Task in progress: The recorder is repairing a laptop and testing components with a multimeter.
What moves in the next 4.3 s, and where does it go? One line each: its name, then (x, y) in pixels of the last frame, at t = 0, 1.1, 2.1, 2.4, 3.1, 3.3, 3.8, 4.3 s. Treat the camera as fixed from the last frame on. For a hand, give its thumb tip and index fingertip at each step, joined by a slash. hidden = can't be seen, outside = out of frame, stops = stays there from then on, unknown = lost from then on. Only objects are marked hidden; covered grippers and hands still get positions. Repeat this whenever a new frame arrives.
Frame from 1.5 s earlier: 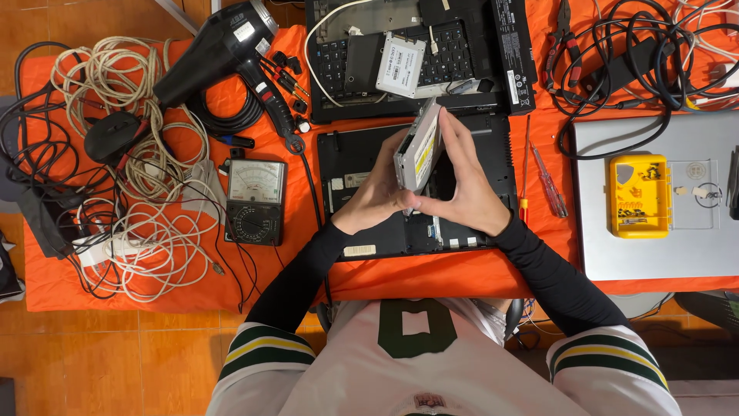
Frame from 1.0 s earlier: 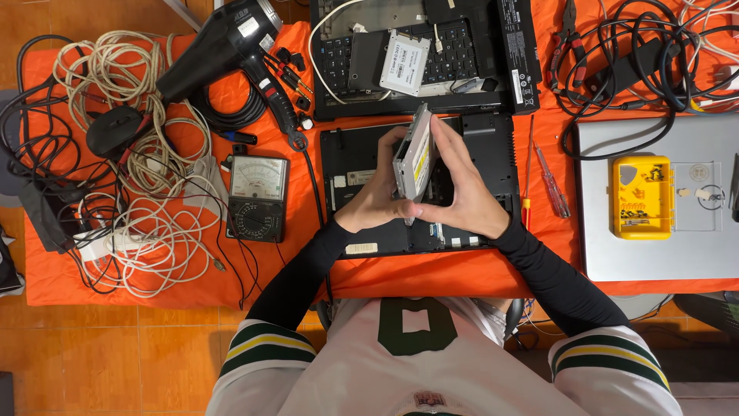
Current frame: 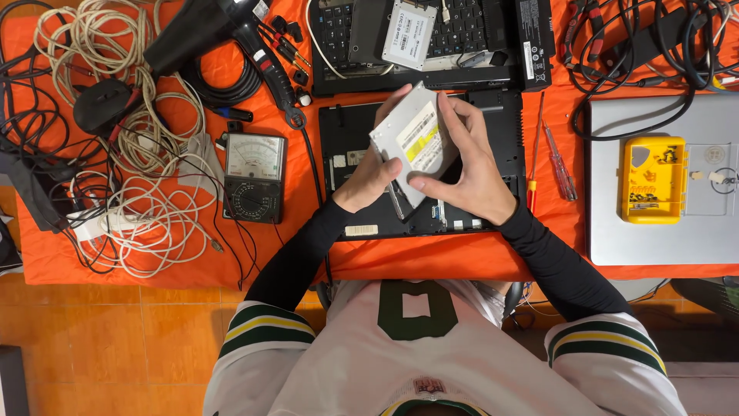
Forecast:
silver optical drive with yellow label: (413, 143) (455, 102) (437, 120) (440, 113) (449, 106) stops
left hand: (395, 166)/(405, 89) (410, 161)/(415, 105) (414, 144)/(424, 136) (417, 156)/(427, 136) (413, 143)/(428, 121) (409, 137)/(426, 114) stops
right hand: (412, 186)/(441, 97) (479, 110)/(484, 86) (428, 172)/(473, 70) (435, 161)/(476, 68) (440, 154)/(482, 65) (439, 155)/(481, 66) (436, 157)/(475, 71) (437, 155)/(474, 73)

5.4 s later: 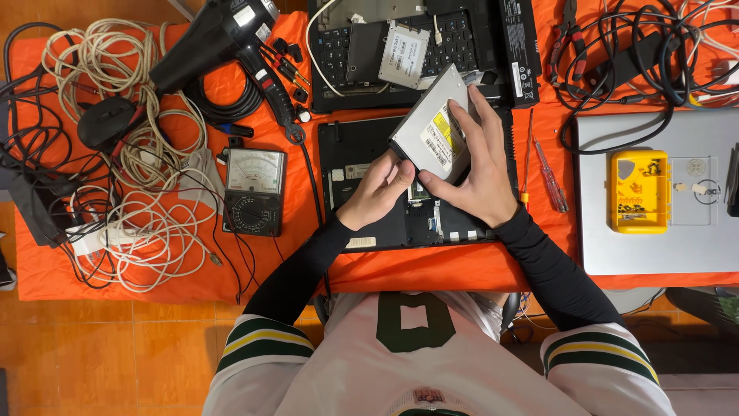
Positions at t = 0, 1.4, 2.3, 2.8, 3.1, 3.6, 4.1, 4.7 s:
silver optical drive with yellow label: (434, 127) (428, 129) (423, 135) (421, 136) (419, 139) stops
left hand: (408, 167)/(423, 146) (405, 159)/(413, 147) (399, 152)/(407, 142) (393, 150)/(404, 136) stops
right hand: (422, 176)/(453, 105) (433, 155)/(464, 100) (458, 134)/(454, 113) (454, 136)/(453, 114) (453, 139)/(449, 111) (452, 142)/(444, 118) (450, 143)/(442, 122) (449, 144)/(439, 124)

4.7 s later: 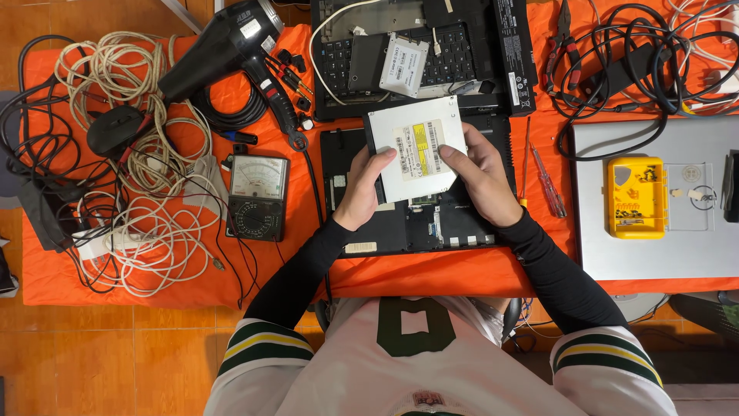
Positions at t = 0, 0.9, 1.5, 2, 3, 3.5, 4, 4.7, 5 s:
silver optical drive with yellow label: (417, 149) (417, 149) (420, 144) (400, 169) (411, 158) stops
left hand: (387, 154)/(402, 145) (387, 154)/(402, 145) (410, 210)/(415, 156) (398, 229)/(385, 111) (418, 209)/(388, 122) (419, 213)/(393, 119) (418, 214)/(395, 126) (415, 214)/(395, 128) (414, 214)/(400, 132)
right hand: (447, 150)/(438, 131) (446, 150)/(437, 130) (447, 169)/(426, 149) (436, 188)/(410, 177) (418, 211)/(422, 139) stops

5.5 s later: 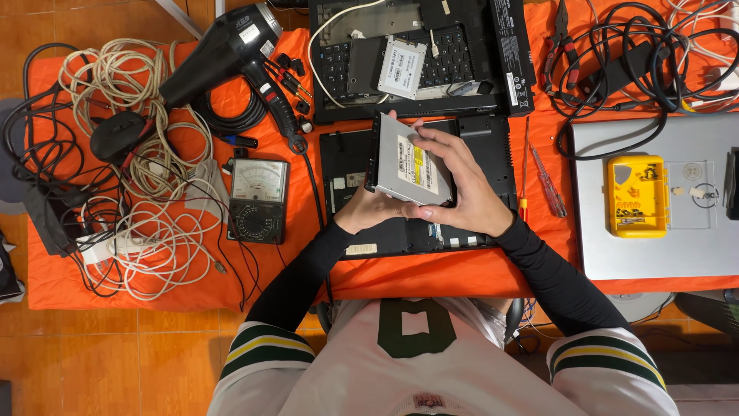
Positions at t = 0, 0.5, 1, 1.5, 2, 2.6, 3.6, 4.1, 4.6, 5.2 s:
left hand: (413, 216)/(401, 138) (414, 215)/(396, 132) (413, 217)/(397, 135) (355, 146)/(395, 120) (360, 147)/(407, 126) (364, 150)/(405, 127) stops
right hand: (416, 215)/(419, 144) (417, 214)/(419, 144) (417, 214)/(419, 143) (414, 220)/(418, 147) (410, 224)/(417, 151) stops

